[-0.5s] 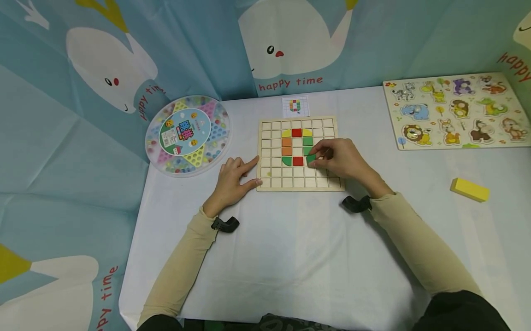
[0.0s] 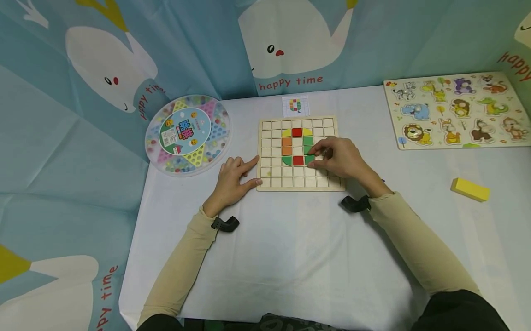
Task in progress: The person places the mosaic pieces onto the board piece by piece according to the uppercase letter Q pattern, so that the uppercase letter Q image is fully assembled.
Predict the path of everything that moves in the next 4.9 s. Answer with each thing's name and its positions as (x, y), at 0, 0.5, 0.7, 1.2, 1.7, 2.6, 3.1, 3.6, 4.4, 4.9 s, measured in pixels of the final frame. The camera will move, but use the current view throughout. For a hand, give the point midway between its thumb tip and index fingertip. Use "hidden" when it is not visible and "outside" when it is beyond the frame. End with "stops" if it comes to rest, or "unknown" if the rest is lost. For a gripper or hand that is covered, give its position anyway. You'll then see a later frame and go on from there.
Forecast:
small blue mosaic piece: (377, 184) (377, 184) (377, 184) (377, 184) (377, 184) (378, 178) (373, 169) (358, 163) (328, 160) (314, 163)
right hand: (321, 161) (322, 160) (323, 160) (357, 160) (386, 175) (388, 179) (387, 169) (368, 165) (339, 163) (326, 166)

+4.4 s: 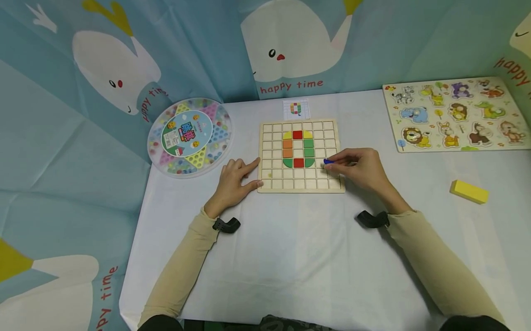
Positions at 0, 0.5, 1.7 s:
small blue mosaic piece: (329, 162) (314, 165) (309, 173)
right hand: (339, 165) (326, 168) (325, 177)

